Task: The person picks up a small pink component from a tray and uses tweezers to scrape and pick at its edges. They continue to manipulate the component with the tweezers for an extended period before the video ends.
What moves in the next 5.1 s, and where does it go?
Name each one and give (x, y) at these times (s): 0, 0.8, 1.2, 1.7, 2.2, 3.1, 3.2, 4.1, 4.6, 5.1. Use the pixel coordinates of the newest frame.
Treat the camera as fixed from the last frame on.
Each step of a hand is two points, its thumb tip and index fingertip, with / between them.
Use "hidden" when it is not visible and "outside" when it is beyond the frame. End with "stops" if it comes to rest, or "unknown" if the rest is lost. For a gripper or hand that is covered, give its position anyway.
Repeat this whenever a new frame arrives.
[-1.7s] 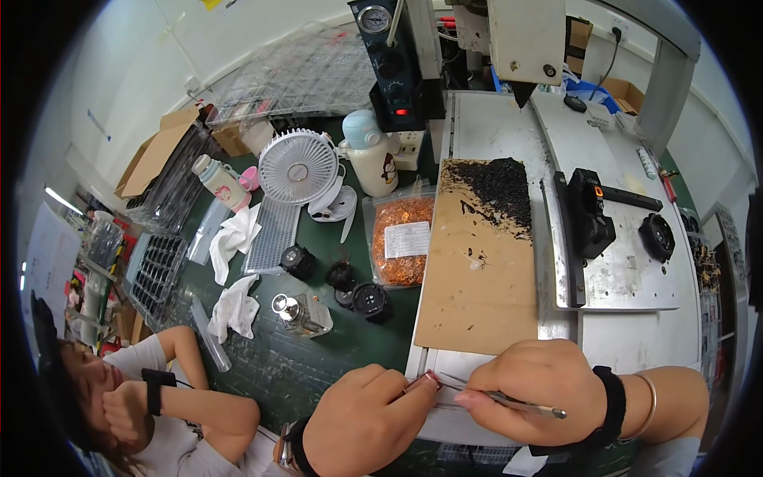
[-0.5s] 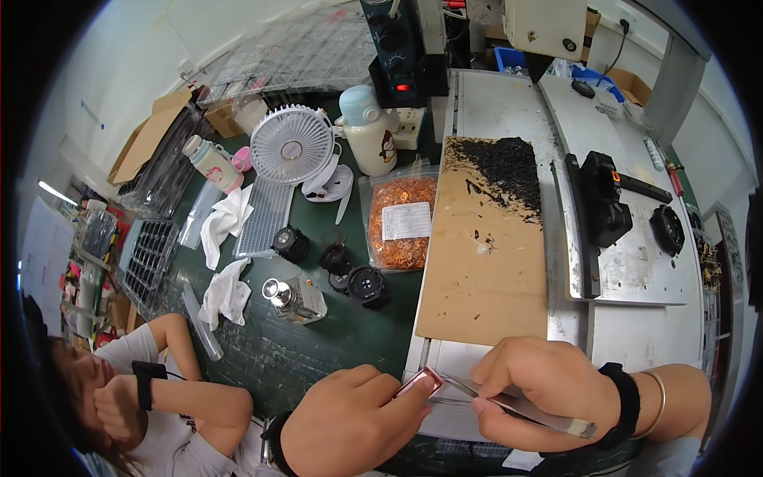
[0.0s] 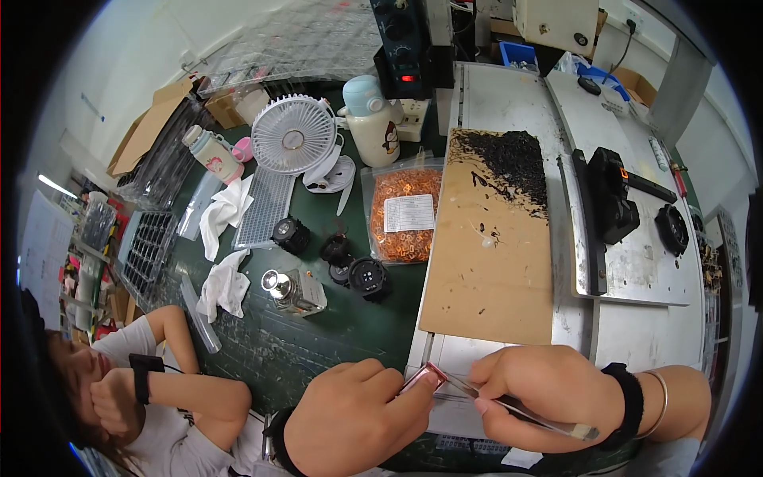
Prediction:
small pink component: (426, 377) (423, 370) (421, 367) (427, 370) (431, 358) (434, 376) (434, 376) (441, 382) stops
metal tweezers: (520, 408) (509, 410) (516, 404) (515, 403) (516, 405) (523, 422) (523, 422) (516, 421) stops
left hand: (419, 407)/(433, 381) (423, 409)/(428, 380) (412, 398)/(424, 376) (413, 377)/(426, 360) (414, 375)/(426, 350) (428, 397)/(430, 362) (428, 396)/(431, 361) (418, 395)/(428, 373) (420, 400)/(429, 371) (422, 400)/(430, 372)
right hand: (486, 415)/(490, 402) (471, 407)/(468, 386) (473, 406)/(469, 391) (471, 407)/(471, 386) (470, 406)/(468, 383) (480, 413)/(473, 387) (478, 415)/(472, 390) (473, 410)/(474, 401) (474, 416)/(479, 409) (476, 417)/(479, 408)

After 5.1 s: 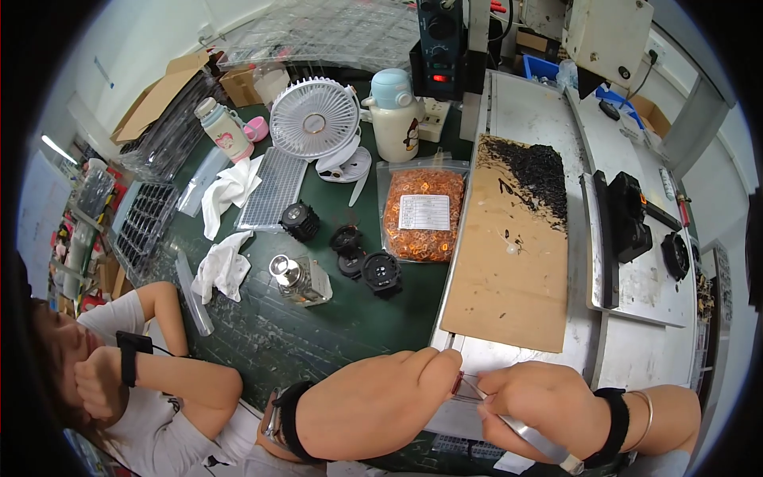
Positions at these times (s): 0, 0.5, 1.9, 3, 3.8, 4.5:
small pink component: (457, 384) (457, 383) (457, 388) (460, 384) (456, 389) (475, 412)
metal tweezers: (522, 429) (514, 437) (522, 431) (525, 420) (596, 392) (514, 404)
left hand: (432, 402)/(443, 374) (429, 400)/(443, 374) (444, 406)/(449, 378) (448, 402)/(451, 377) (457, 409)/(457, 377) (481, 418)/(474, 406)
right hand: (486, 420)/(492, 412) (482, 419)/(488, 412) (484, 419)/(493, 413) (485, 415)/(495, 402) (533, 371)/(507, 371) (494, 403)/(488, 393)

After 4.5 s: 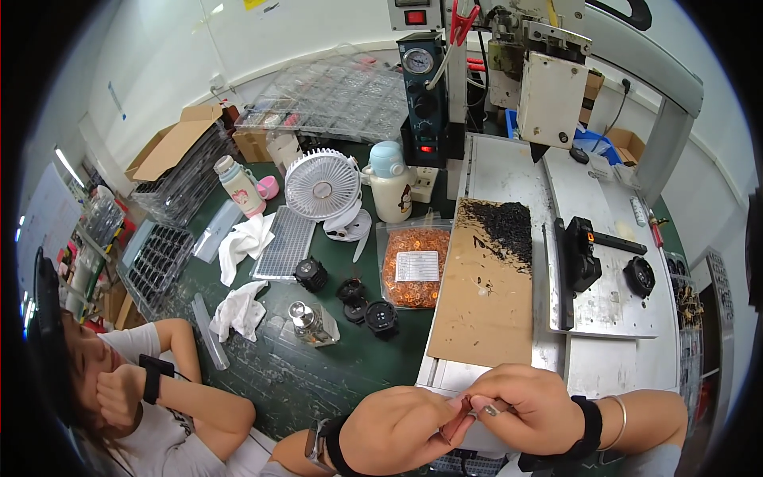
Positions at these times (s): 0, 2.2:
right hand: (472, 411)/(467, 402) (422, 364)/(428, 358)

